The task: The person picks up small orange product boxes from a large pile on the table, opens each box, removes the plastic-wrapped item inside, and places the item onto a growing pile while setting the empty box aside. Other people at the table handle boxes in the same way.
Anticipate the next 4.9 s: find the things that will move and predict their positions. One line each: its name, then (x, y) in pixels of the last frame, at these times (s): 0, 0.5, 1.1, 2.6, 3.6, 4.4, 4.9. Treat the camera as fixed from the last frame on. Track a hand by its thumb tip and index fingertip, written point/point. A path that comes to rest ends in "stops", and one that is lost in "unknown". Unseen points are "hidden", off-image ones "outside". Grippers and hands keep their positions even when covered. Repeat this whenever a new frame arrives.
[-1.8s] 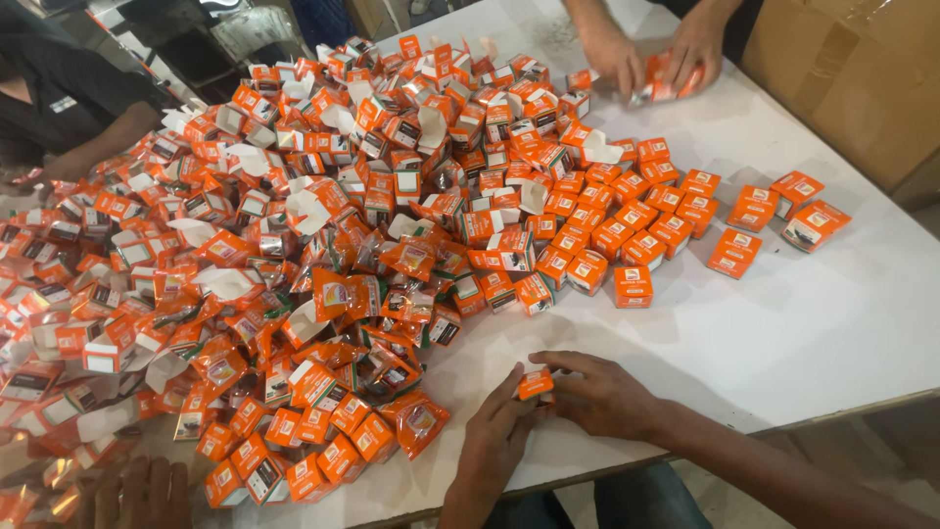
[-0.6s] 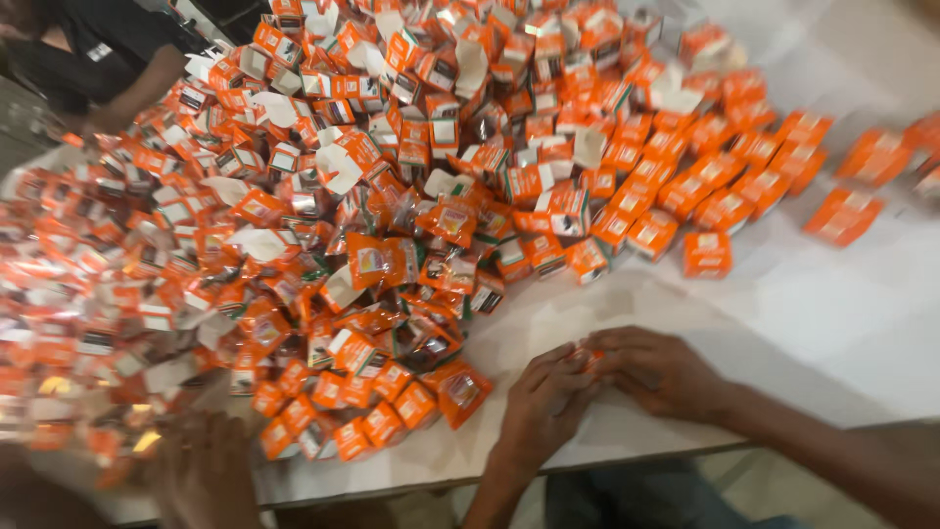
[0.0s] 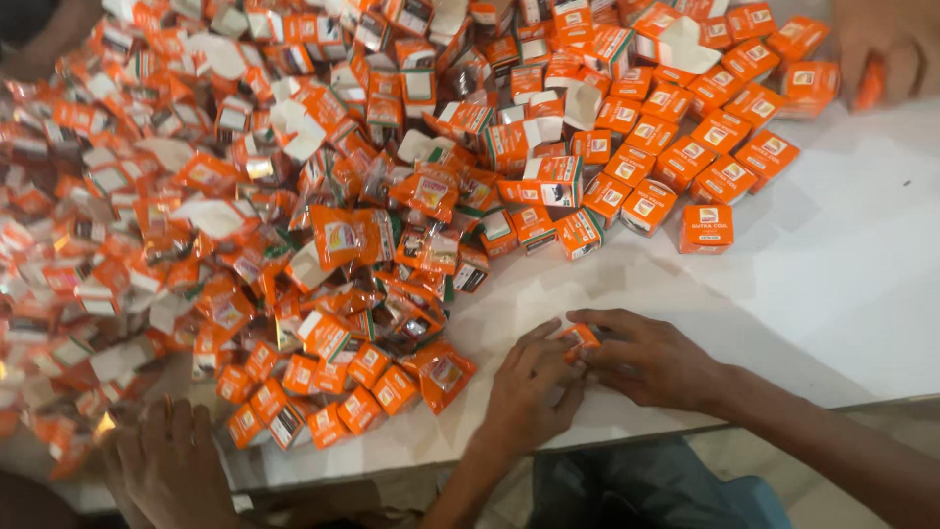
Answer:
small orange box: (540, 190) (548, 167) (549, 402) (579, 387) (570, 368) (576, 382) (586, 376)
orange plastic-wrapped item: hidden hidden (435, 188) (579, 389) (568, 372) hidden hidden
left hand: (582, 377)/(582, 365) (579, 400)/(549, 356) (576, 424)/(527, 381) (597, 418)/(572, 356) (578, 407)/(559, 366) (583, 415)/(579, 397) (587, 430)/(575, 399)
right hand: (600, 375)/(583, 355) (545, 192)/(552, 133) (456, 258)/(406, 232) (591, 397)/(579, 382) (599, 405)/(580, 358) (599, 399)/(585, 377) (608, 396)/(599, 381)

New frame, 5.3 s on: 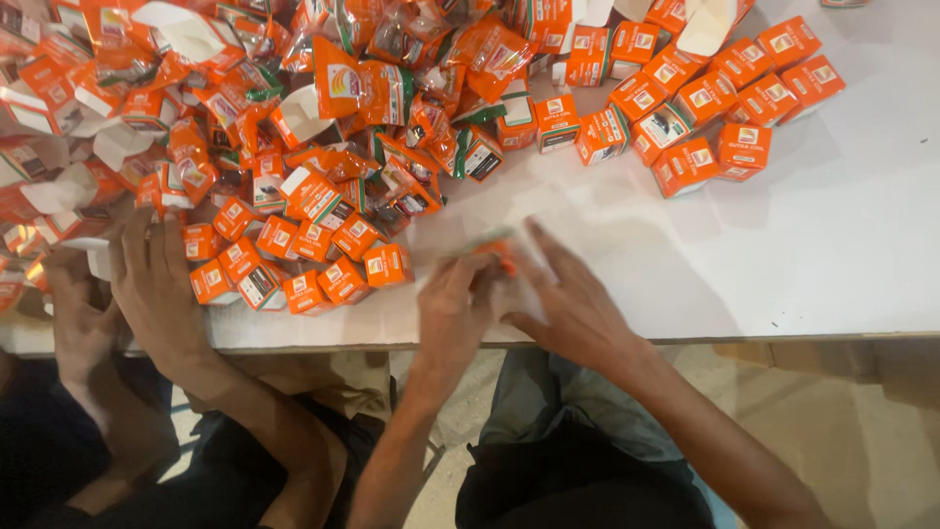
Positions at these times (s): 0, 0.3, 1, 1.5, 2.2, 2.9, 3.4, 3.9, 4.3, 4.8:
orange plastic-wrapped item: (492, 259) (619, 294) (635, 266) (653, 264) (659, 268) (576, 291) (575, 275) (578, 275) (561, 271) hidden
small orange box: (557, 122) (557, 122) (577, 301) (567, 282) (572, 266) (572, 287) (574, 271) (573, 271) (559, 268) (558, 274)
left hand: (496, 283)/(488, 258) (534, 187)/(517, 154) (602, 337)/(577, 283) (582, 329)/(574, 289) (589, 304)/(581, 232) (594, 323)/(580, 240) (580, 310)/(567, 238) (576, 302)/(547, 241) (553, 293)/(549, 252) (558, 306)/(554, 277)
right hand: (517, 308)/(521, 242) (609, 291)/(603, 265) (624, 268)/(636, 237) (643, 245)/(653, 211) (640, 283)/(682, 235) (614, 306)/(594, 278) (580, 321)/(568, 275) (571, 333)/(569, 273) (568, 302)/(576, 251) (569, 310)/(571, 284)

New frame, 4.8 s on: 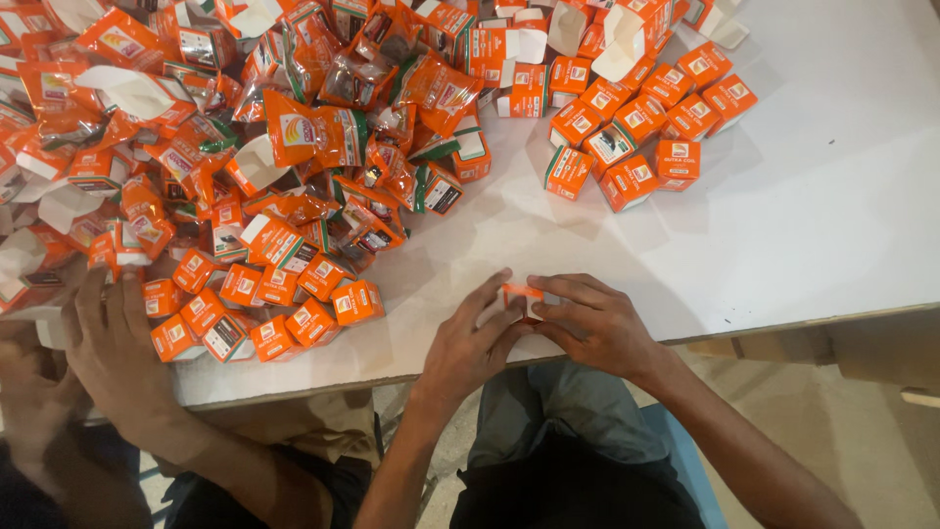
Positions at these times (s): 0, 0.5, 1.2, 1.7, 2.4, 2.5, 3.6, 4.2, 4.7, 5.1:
small orange box: (521, 298) (525, 302) (523, 306) (525, 310) (524, 312) (523, 311) (648, 213) stops
small orange box: (470, 153) (470, 153) (470, 153) (470, 153) (470, 153) (470, 153) (470, 153) (515, 300) (530, 299) (536, 303)
orange plastic-wrapped item: (435, 190) (435, 190) (435, 190) (435, 190) (435, 190) (435, 190) (437, 205) (442, 214) stops
left hand: (526, 329)/(519, 301) (532, 334)/(529, 312) (522, 324)/(517, 313) (521, 336)/(522, 325) (529, 340)/(522, 327) (528, 339)/(524, 326) (479, 239)/(455, 193) (518, 329)/(497, 267) (522, 335)/(512, 286) (529, 337)/(516, 287)
right hand: (537, 331)/(535, 307) (545, 322)/(532, 292) (546, 323)/(536, 309) (556, 323)/(541, 314) (552, 329)/(536, 312) (551, 332)/(536, 314) (514, 217)/(513, 175) (450, 107)/(400, 29) (564, 305)/(556, 278) (569, 317)/(545, 291)

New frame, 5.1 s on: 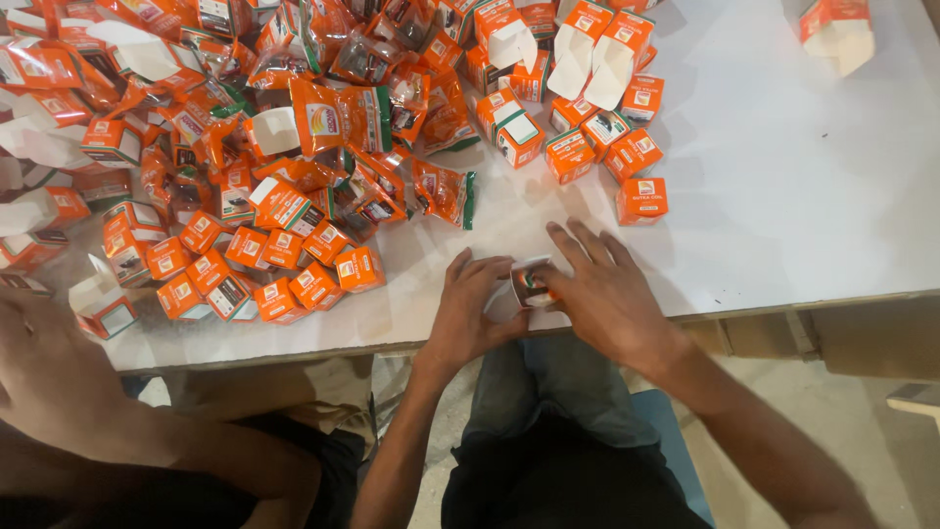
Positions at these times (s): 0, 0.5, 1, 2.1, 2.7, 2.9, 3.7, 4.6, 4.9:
small orange box: (532, 284) (531, 289) (531, 274) (529, 287) (534, 285) (547, 245) (522, 166) hidden hidden
small orange box: hidden hidden hidden (513, 216) (513, 216) (513, 216) (478, 243) (469, 285) (537, 255)
orange plastic-wrapped item: (444, 194) (444, 194) (444, 194) (444, 194) (444, 194) (444, 194) (444, 194) (475, 227) (612, 264)
left hand: (523, 318)/(513, 269) (525, 325)/(516, 277) (534, 327)/(502, 263) (528, 329)/(528, 300) (520, 328)/(527, 306) (517, 261)/(492, 221) (483, 269)/(463, 239) (494, 306)/(461, 265) (546, 290)/(534, 214)
right hand: (563, 300)/(541, 273) (545, 297)/(557, 291) (533, 314)/(537, 274) (547, 313)/(533, 283) (545, 329)/(542, 299) (551, 264)/(543, 237) (546, 185)/(547, 135) (473, 244)/(454, 200) (612, 265)/(598, 237)

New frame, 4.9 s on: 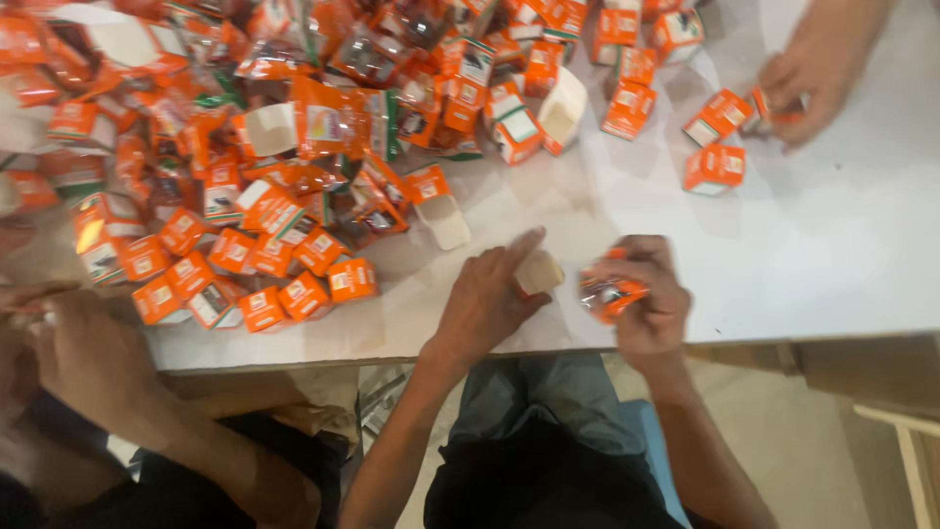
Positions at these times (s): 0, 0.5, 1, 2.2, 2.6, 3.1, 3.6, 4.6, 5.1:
small orange box: (538, 273) (542, 286) (534, 282) (520, 275) (522, 284) (526, 280) (578, 243) (610, 144) (610, 144)
orange plastic-wrapped item: (613, 288) (545, 285) (534, 281) hidden hidden hidden hidden hidden hidden
small orange box: (433, 201) (433, 201) (433, 201) (433, 201) (433, 201) (433, 201) (433, 201) (515, 290) (535, 309)
orange plastic-wrapped item: hidden hidden hidden hidden hidden hidden hidden (596, 286) (538, 311)
left hand: (542, 305)/(537, 230) (554, 309)/(551, 235) (539, 308)/(537, 240) (503, 307)/(520, 270) (508, 302)/(508, 297) (520, 307)/(517, 294) (450, 263)/(486, 239) (538, 320)/(518, 250) (538, 337)/(541, 264)
right hand: (612, 288)/(601, 261) (559, 312)/(546, 262) (535, 293)/(529, 273) (532, 312)/(528, 283) (541, 314)/(539, 294) (539, 296)/(536, 283) (583, 265)/(577, 247) (589, 308)/(595, 268) (562, 325)/(552, 299)

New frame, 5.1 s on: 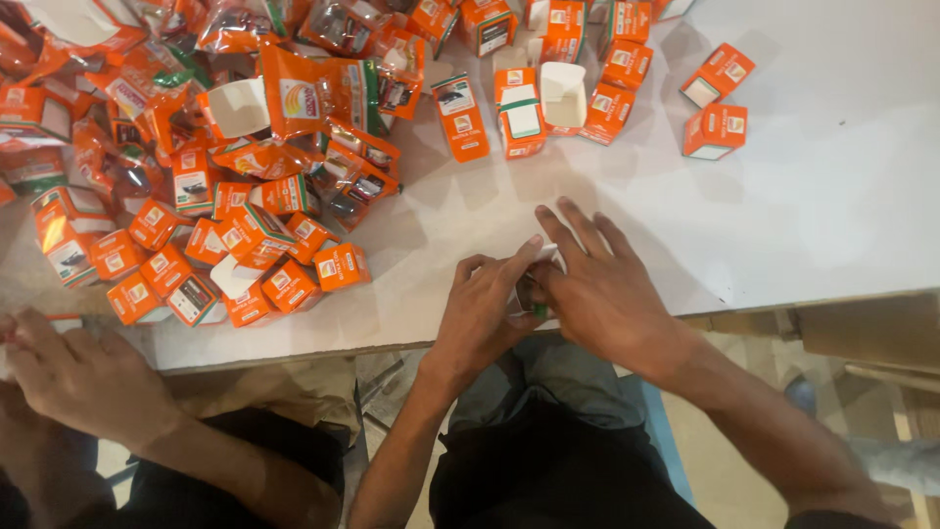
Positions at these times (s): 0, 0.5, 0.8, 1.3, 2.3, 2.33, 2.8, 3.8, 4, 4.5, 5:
small orange box: (532, 289) (517, 275) (522, 267) (518, 270) (520, 275) (519, 275) (680, 102) (675, 87) stops
orange plastic-wrapped item: (535, 291) (517, 274) (517, 271) hidden hidden hidden hidden hidden hidden hidden hidden
small orange box: (562, 97) (562, 97) (562, 97) (562, 97) (562, 97) (562, 97) (562, 97) (508, 289) (541, 294) (536, 308) (531, 286)
orange plastic-wrapped item: hidden hidden hidden hidden hidden hidden hidden (606, 288) (606, 324) (540, 301) (530, 282)
left hand: (536, 317)/(536, 242) (522, 299)/(512, 229) (522, 280)/(498, 242) (508, 302)/(517, 268) (527, 331)/(516, 304) (525, 323)/(514, 302) (525, 296)/(515, 251) (534, 305)/(498, 261) (551, 320)/(531, 263) (546, 326)/(538, 270) (555, 298)/(528, 252)
right hand: (560, 304)/(549, 278) (519, 303)/(520, 254) (511, 322)/(517, 261) (534, 301)/(521, 265) (543, 306)/(528, 287) (542, 309)/(528, 289) (605, 207)/(607, 154) (593, 300)/(595, 265) (594, 326)/(629, 289) (554, 322)/(538, 284) (541, 289)/(534, 268)

